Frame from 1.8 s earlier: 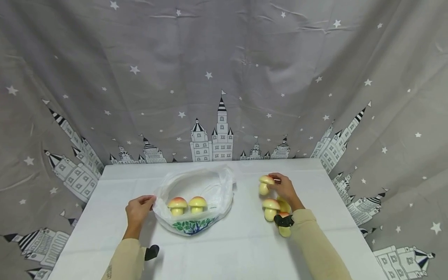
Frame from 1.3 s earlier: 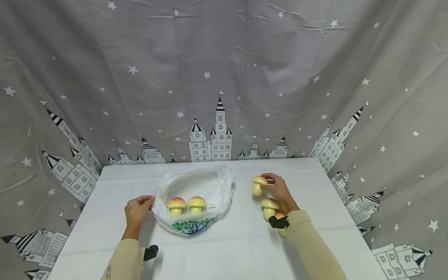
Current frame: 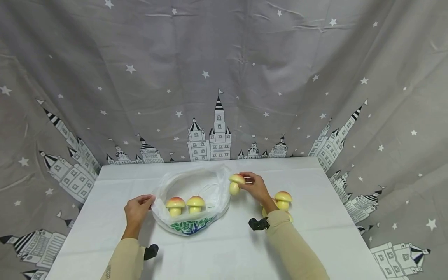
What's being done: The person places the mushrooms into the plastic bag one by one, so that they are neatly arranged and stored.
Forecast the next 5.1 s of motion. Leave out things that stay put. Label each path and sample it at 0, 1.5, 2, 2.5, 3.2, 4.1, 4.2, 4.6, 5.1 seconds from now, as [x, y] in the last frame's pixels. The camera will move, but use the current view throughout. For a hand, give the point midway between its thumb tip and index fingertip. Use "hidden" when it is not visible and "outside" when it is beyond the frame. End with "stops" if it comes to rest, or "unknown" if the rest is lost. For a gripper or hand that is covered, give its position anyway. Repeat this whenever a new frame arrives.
yellow toy mushroom with red-tinted cap: [236, 184] [214, 194] [211, 199] stops
right hand: [231, 179] [207, 190] [204, 195] [203, 197] [202, 198] [209, 189] [212, 188] [223, 183] [242, 183]

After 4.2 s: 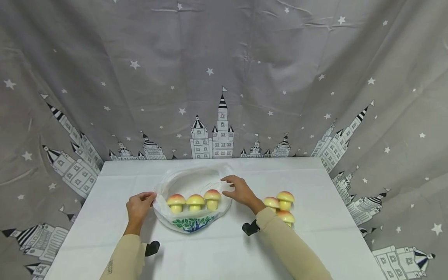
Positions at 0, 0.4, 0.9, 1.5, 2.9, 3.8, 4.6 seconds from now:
yellow toy mushroom with mostly yellow cap: [286, 200] [286, 200] [286, 200] [286, 200] [287, 200] [287, 197] [278, 191]
right hand: [214, 186] [225, 181] [245, 182] [267, 188] [279, 196] [281, 193] [273, 187]

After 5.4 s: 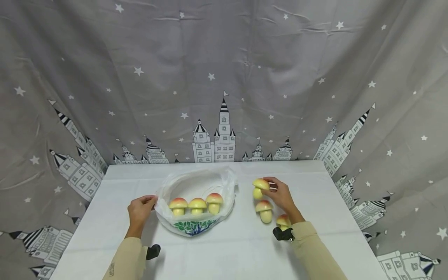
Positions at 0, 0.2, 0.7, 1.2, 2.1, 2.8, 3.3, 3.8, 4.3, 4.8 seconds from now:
yellow toy mushroom with mostly yellow cap: [260, 188] [255, 187] [242, 184] [230, 182] [213, 183] [202, 185] [194, 186] [189, 188] [184, 189] [182, 189]
right hand: [254, 185] [248, 183] [236, 180] [224, 178] [207, 178] [196, 180] [187, 181] [182, 184] [179, 185] [175, 186]

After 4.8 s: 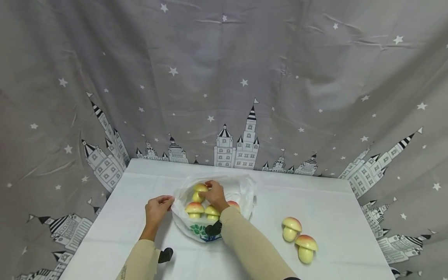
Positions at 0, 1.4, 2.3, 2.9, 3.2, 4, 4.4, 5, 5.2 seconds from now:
right hand: [194, 188] [228, 189] [262, 195] [280, 206] [280, 210] [279, 218] [281, 217] [281, 214] [281, 211]

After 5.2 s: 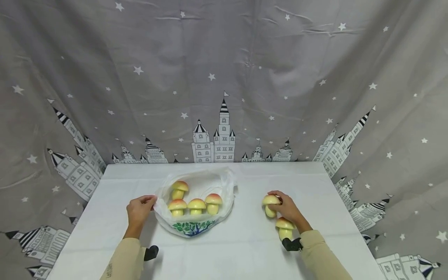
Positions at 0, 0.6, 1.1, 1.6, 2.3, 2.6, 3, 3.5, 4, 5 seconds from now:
yellow toy mushroom with pink-tinted cap: [271, 205] [264, 200] [255, 193] [248, 188] [235, 185] [229, 184] [224, 183] [216, 183] [209, 183] [200, 187]
right hand: [260, 199] [255, 194] [246, 188] [241, 183] [228, 180] [222, 179] [217, 179] [208, 179] [203, 178] [193, 182]

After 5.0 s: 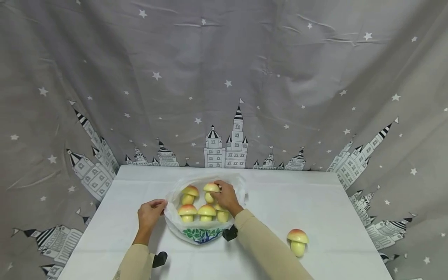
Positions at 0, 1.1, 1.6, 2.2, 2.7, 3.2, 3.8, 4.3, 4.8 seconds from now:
right hand: [204, 187] [199, 191] [208, 188] [230, 187] [248, 194] [265, 205] [277, 218] [282, 229] [283, 232]

